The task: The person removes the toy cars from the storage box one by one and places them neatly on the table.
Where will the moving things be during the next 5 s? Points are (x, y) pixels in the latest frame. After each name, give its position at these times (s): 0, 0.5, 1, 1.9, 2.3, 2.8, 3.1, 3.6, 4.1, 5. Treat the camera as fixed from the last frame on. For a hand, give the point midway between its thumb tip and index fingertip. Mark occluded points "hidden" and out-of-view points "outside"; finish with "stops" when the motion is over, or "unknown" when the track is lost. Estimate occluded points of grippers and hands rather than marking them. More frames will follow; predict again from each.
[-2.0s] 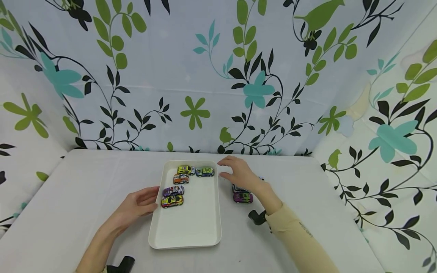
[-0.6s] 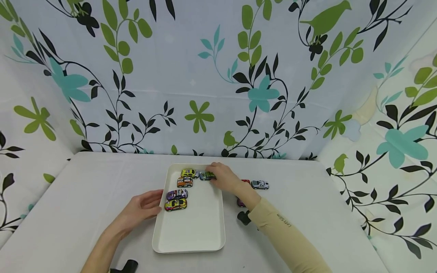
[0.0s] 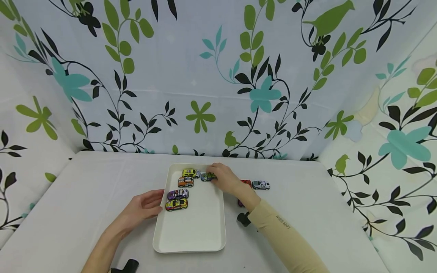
green and blue toy car: (210, 177) (210, 177) (209, 179) (228, 179) (241, 182) (256, 184) (263, 186) (266, 190) stops
right hand: (205, 177) (205, 176) (205, 179) (225, 178) (237, 183) (251, 185) (259, 187) (262, 190) stops

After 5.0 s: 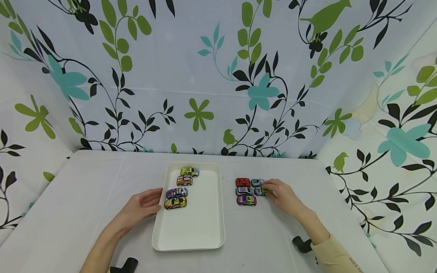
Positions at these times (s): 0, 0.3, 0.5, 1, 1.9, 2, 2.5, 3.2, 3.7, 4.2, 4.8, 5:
yellow and red toy car: (175, 202) (175, 202) (175, 202) (175, 202) (175, 202) (175, 202) (175, 202) (174, 203) (175, 203) (177, 203) (191, 199) (197, 198)
right hand: (260, 190) (259, 190) (259, 189) (246, 182) (214, 184) (210, 185) (186, 186) (169, 198) (172, 203) (175, 202) (187, 200) (194, 199)

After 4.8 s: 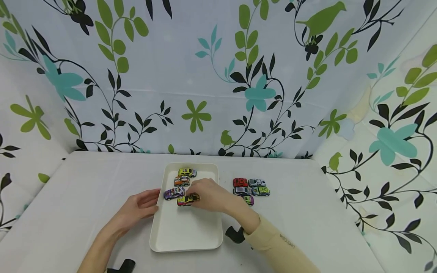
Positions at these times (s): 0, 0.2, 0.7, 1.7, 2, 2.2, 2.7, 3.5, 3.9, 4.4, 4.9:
yellow and red toy car: (188, 199) (195, 198) (211, 197) (245, 197) (256, 195) (260, 196) (264, 198) stops
right hand: (185, 201) (192, 200) (208, 199) (240, 197) (250, 196) (254, 196) (259, 198) (260, 200) (261, 200) (256, 192) (225, 182)

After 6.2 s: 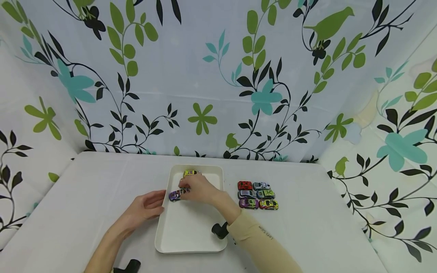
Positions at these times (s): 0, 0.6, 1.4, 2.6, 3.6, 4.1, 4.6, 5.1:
purple and white toy car: (179, 195) (181, 196) (191, 190) (234, 185) (275, 181) (280, 184) stops
right hand: (177, 192) (181, 196) (190, 190) (232, 184) (273, 181) (280, 183) stops

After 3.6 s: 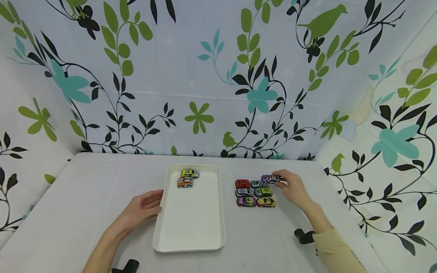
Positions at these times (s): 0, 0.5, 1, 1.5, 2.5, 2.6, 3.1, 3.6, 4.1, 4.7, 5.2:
right hand: (270, 178) (277, 181) (277, 182) (277, 182) (227, 173) (218, 174) (194, 174) (183, 175) (181, 178) (183, 185) (187, 181)

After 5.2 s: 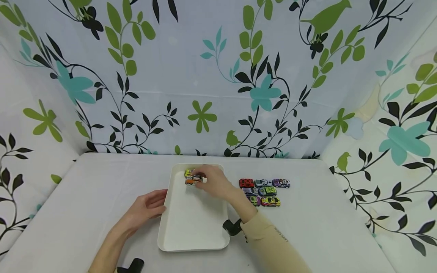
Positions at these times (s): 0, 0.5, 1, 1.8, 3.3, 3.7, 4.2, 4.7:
orange and white toy car: (194, 180) (247, 167) (281, 181) (288, 188) stops
right hand: (191, 180) (244, 168) (277, 181) (285, 186) (284, 190) (283, 192) (282, 191) (282, 188)

